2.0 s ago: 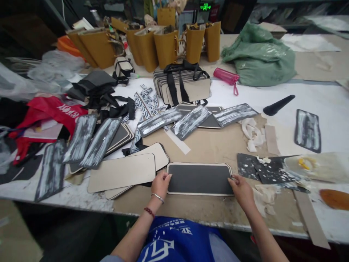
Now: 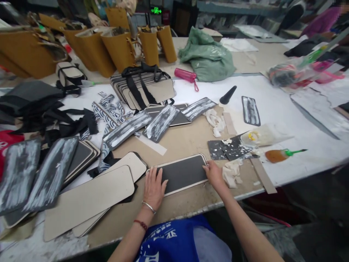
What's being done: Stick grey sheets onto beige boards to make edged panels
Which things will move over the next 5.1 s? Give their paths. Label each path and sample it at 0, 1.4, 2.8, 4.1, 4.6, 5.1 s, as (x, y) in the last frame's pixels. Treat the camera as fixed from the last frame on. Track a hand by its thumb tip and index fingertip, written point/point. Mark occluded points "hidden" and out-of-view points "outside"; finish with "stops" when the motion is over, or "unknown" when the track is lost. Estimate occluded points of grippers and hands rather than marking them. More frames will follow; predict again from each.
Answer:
left hand: (165, 181)/(161, 171) (170, 180)/(168, 167) (170, 182)/(168, 167) (152, 180)/(152, 180) (151, 183)/(149, 182) (115, 204)/(115, 205)
right hand: (205, 166)/(205, 164) (205, 166)/(205, 165) (192, 167)/(194, 151) (210, 167)/(210, 167) (200, 146)/(198, 147) (133, 162)/(132, 161)

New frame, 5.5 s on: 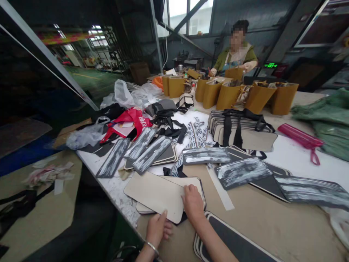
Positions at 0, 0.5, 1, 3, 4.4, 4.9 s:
glue-coated grey sheet: (244, 172) (244, 172) (244, 172) (271, 171) outside outside
beige board: (155, 195) (150, 196) (183, 244) hidden outside outside
left hand: (168, 206)/(168, 220) (166, 212)/(168, 228) (168, 222)/(172, 206) (216, 201)/(211, 198) (205, 233)/(202, 240) (207, 234)/(204, 238)
right hand: (185, 195)/(184, 190) (181, 197)/(176, 196) outside (280, 190)/(277, 190) outside outside

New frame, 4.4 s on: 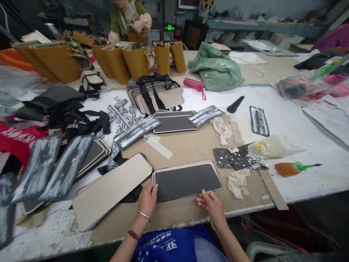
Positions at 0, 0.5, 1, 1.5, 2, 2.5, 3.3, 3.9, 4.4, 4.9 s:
right hand: (202, 190)/(202, 196) (203, 187)/(203, 194) (204, 183)/(204, 191) (201, 186)/(203, 193) (201, 185)/(203, 193) (202, 185)/(204, 192) (202, 185)/(204, 192) (201, 185)/(204, 193) (219, 180)/(218, 183) (219, 181)/(215, 179)

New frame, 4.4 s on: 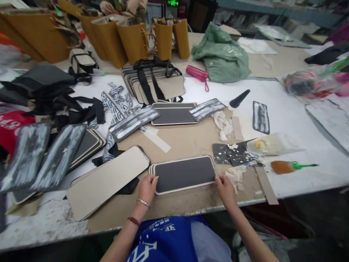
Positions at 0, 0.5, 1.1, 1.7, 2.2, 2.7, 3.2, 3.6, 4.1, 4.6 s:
left hand: (157, 177)/(156, 183) (156, 177)/(155, 183) (156, 177)/(155, 183) (156, 177)/(155, 182) (155, 178)/(155, 182) (156, 178)/(155, 183) (157, 178)/(156, 183) (157, 177)/(156, 182) (171, 172)/(169, 162) (175, 171)/(173, 159)
right hand: (216, 176)/(215, 179) (216, 176)/(213, 174) (215, 173)/(216, 177) (215, 174)/(215, 178) (213, 174)/(215, 177) (215, 174)/(214, 177) (215, 174)/(214, 177) (215, 173)/(215, 176) (214, 173)/(215, 177) (181, 170)/(183, 158)

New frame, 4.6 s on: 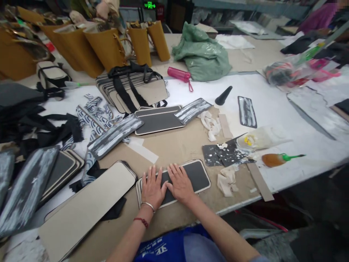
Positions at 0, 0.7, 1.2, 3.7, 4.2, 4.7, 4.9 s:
glue-coated grey sheet: (193, 111) (193, 111) (193, 111) (192, 103) (196, 131) (176, 188) (175, 187)
right hand: (170, 181)/(172, 166) (191, 174)/(193, 160) (187, 167)/(185, 157) (201, 110)/(200, 111) (228, 178)/(227, 166) (199, 197)/(203, 198) (198, 194)/(201, 197)

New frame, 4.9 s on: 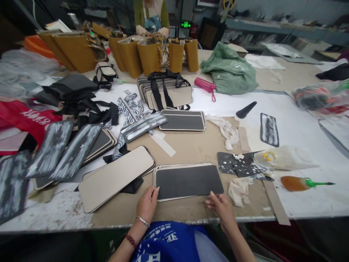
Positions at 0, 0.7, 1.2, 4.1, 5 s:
left hand: (158, 189)/(158, 195) (159, 188)/(157, 195) (158, 189)/(157, 195) (176, 182)/(172, 168) (153, 179)/(155, 178)
right hand: (210, 192)/(211, 197) (209, 187)/(211, 194) (207, 190)/(210, 193) (191, 171)/(192, 162) (217, 179)/(216, 178)

